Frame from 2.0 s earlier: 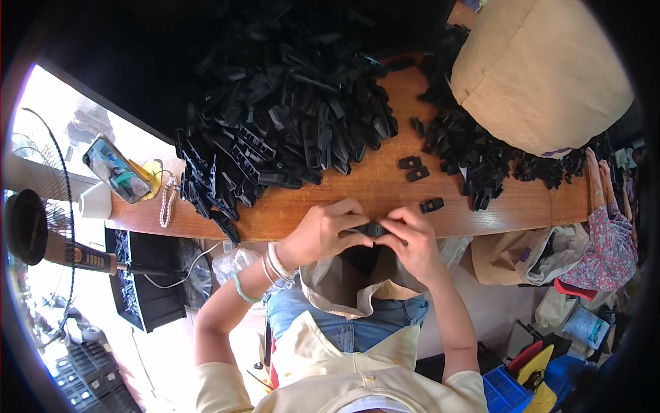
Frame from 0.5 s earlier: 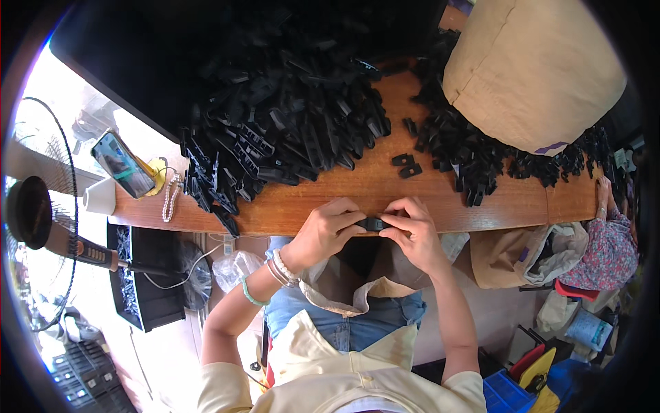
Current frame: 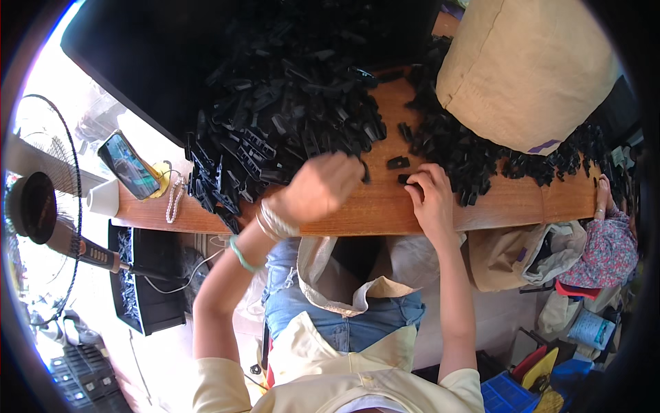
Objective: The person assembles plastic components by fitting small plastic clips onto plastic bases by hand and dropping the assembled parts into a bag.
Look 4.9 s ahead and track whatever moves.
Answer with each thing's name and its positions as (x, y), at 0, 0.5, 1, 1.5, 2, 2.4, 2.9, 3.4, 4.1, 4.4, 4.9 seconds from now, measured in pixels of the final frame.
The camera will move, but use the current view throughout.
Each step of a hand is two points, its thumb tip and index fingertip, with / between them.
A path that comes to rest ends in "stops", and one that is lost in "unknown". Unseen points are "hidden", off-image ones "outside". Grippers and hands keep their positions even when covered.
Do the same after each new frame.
long black plastic base: (363, 169) (348, 198) (371, 213) hidden hidden hidden hidden hidden hidden hidden hidden
small black plastic clip: (407, 180) (403, 203) (393, 212) hidden hidden hidden hidden hidden hidden hidden hidden
long black plastic base: hidden hidden hidden hidden (355, 199) (360, 208) (361, 212) hidden hidden hidden hidden
small black plastic clip: (398, 163) (398, 163) (398, 163) (398, 163) (400, 188) (384, 207) (374, 211) hidden hidden hidden hidden
small black plastic clip: (405, 132) (405, 132) (405, 132) (405, 132) (405, 132) (405, 132) (405, 132) (405, 132) (373, 203) (364, 206) (358, 204)
left hand: (343, 187)/(352, 173) (344, 210)/(338, 199) (357, 219)/(359, 207) (344, 173)/(345, 162) (356, 202)/(348, 188) (347, 215)/(347, 203) (353, 219)/(353, 205) (312, 167)/(318, 154) (333, 213)/(327, 197) (328, 213)/(326, 201) (327, 213)/(326, 202)
right hand: (410, 184)/(412, 178) (404, 211)/(406, 197) (396, 220)/(394, 205) (383, 222)/(376, 209) (400, 193)/(403, 179) (389, 215)/(388, 198) (384, 218)/(381, 201) (405, 137)/(410, 128) (374, 210)/(367, 194) stops

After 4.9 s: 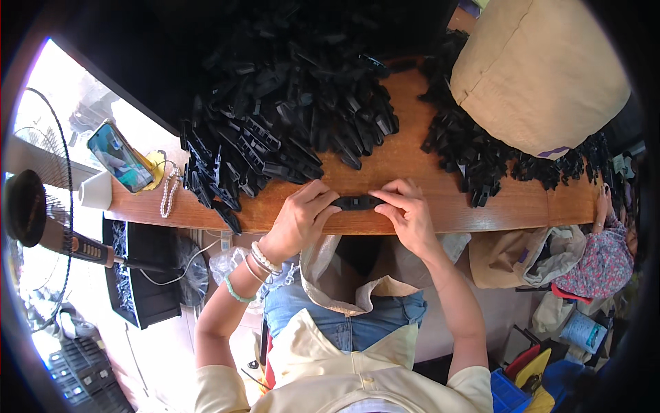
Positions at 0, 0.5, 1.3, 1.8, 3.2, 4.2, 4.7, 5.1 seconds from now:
long black plastic base: hidden hidden (358, 186) (349, 210) (356, 258) hidden hidden hidden
long black plastic base: hidden hidden hidden hidden hidden (353, 217) (357, 216) (361, 231)
small black plastic clip: hidden hidden hidden hidden hidden (378, 218) (378, 217) (368, 232)
left hand: (335, 209)/(334, 197) (345, 209)/(342, 195) (338, 207)/(343, 193) (349, 218)/(347, 199) (295, 202)/(300, 183) (342, 224)/(343, 209) (346, 223)/(347, 208) (348, 228)/(348, 212)
right hand: (377, 208)/(372, 192) (367, 205)/(364, 191) (410, 153)/(413, 138) (378, 173)/(376, 160) (393, 223)/(391, 210) (377, 225)/(380, 210) (384, 225)/(386, 210) (374, 232)/(374, 217)

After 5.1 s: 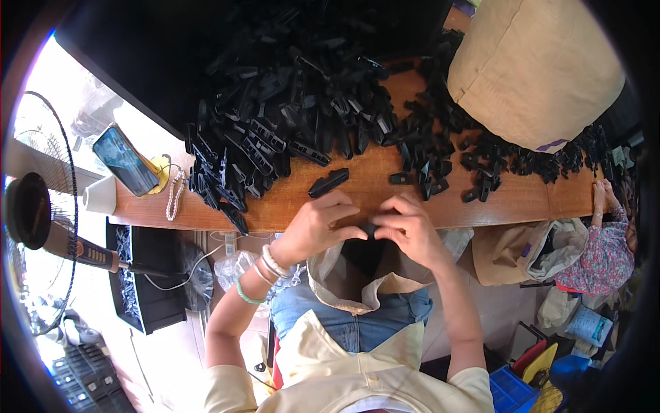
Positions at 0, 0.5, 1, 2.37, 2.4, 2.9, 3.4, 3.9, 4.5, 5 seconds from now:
long black plastic base: (329, 183) (356, 197) (354, 204) hidden hidden hidden hidden hidden hidden hidden
small black plastic clip: (401, 179) (382, 190) (380, 201) hidden hidden hidden hidden hidden hidden hidden
long black plastic base: (309, 154) (309, 154) (309, 154) (355, 193) (355, 192) (360, 208) (358, 211) (365, 235) hidden hidden
small black plastic clip: hidden hidden hidden (448, 185) (447, 184) (396, 203) (379, 212) hidden hidden hidden
left hand: (352, 226)/(351, 211) (349, 219)/(343, 207) (340, 214)/(339, 200) (354, 208)/(348, 190) (353, 207)/(348, 190) (341, 215)/(344, 201) (341, 220)/(346, 204) (341, 162)/(346, 150) (361, 215)/(361, 199) (347, 222)/(349, 208)
right hand: (378, 230)/(377, 215) (380, 203)/(384, 187) (383, 206)/(386, 191) (451, 193)/(450, 183) (450, 193)/(450, 184) (402, 207)/(403, 192) (383, 221)/(383, 206) (398, 230)/(396, 213) (386, 217)/(388, 189) (386, 222)/(384, 207)

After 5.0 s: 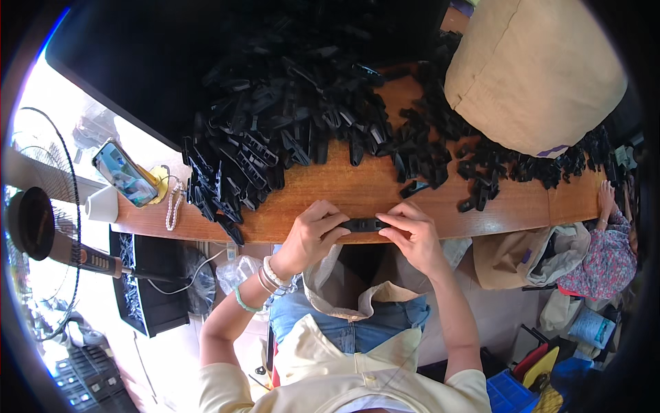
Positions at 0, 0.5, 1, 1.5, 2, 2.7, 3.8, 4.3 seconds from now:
long black plastic base: hidden (350, 150) (351, 192) (366, 225) (364, 228) hidden hidden hidden
small black plastic clip: (411, 189) (411, 190) (413, 197) (397, 220) (378, 227) hidden hidden hidden
small black plastic clip: hidden hidden (399, 185) (399, 185) (399, 185) (387, 204) (410, 213) (387, 238)
left hand: (342, 233)/(345, 218) (360, 152)/(349, 142) (349, 202)/(342, 190) (355, 235)/(356, 218) (361, 238)/(362, 223) (373, 167)/(386, 153) (339, 250)/(353, 235) (353, 236)/(355, 220)
right hand: (381, 233)/(380, 218) (409, 196)/(411, 180) (407, 201)/(410, 192) (397, 222)/(391, 215) (378, 237)/(377, 220) (390, 213)/(393, 195) (409, 224)/(415, 208) (386, 247)/(389, 230)

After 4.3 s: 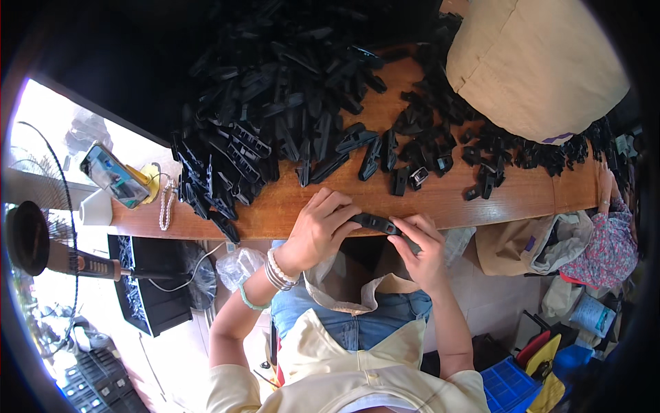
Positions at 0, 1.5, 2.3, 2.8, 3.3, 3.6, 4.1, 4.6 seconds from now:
long black plastic base: (370, 159) (366, 195) (374, 214) hidden hidden hidden hidden hidden
small black plastic clip: hidden (436, 177) (393, 214) hidden hidden hidden hidden hidden
long black plastic base: hidden (368, 163) (368, 163) (364, 161) (384, 207) (379, 210) hidden hidden
small black plastic clip: hidden hidden hidden (425, 184) (412, 195) (404, 207) hidden hidden
long black plastic base: (329, 168) (329, 168) (329, 168) (329, 168) (329, 168) (329, 168) (329, 168) (345, 207)
left hand: (354, 226)/(355, 209) (359, 202)/(350, 189) (363, 224)/(366, 206) (377, 184)/(367, 168) (377, 220)/(377, 203) (362, 219)/(365, 204) (357, 208)/(355, 190) (352, 220)/(348, 198)
right hand: (388, 238)/(391, 219) (433, 185)/(441, 170) (396, 223)/(395, 207) (415, 193)/(427, 180) (409, 200)/(406, 181) (401, 218)/(400, 199) (396, 232)/(393, 217) (411, 196)/(418, 182)

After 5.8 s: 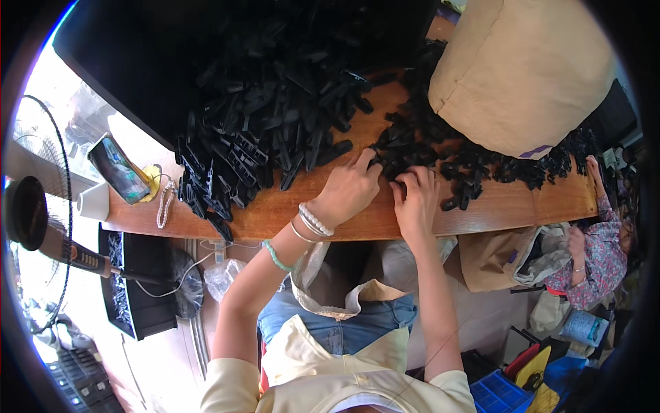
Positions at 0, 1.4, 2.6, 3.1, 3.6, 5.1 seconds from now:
long black plastic base: (334, 152) (343, 147) (351, 220) hidden hidden hidden
small black plastic clip: hidden (429, 172) (365, 222) hidden hidden hidden
long black plastic base: hidden hidden (323, 155) (313, 151) (353, 215) hidden
small black plastic clip: hidden hidden (410, 189) (410, 190) (376, 214) hidden
long black plastic base: hidden hidden hidden hidden (309, 175) (342, 208)
left hand: (374, 182)/(378, 166) (357, 168)/(343, 146) (346, 231)/(345, 216) (331, 166)/(319, 159) (344, 222)/(344, 206) (344, 219)/(343, 206)
right hand: (397, 181)/(402, 175) (415, 183)/(417, 166) (366, 230)/(364, 216) (408, 193)/(415, 179) (371, 223)/(372, 207) (382, 208)/(385, 192)

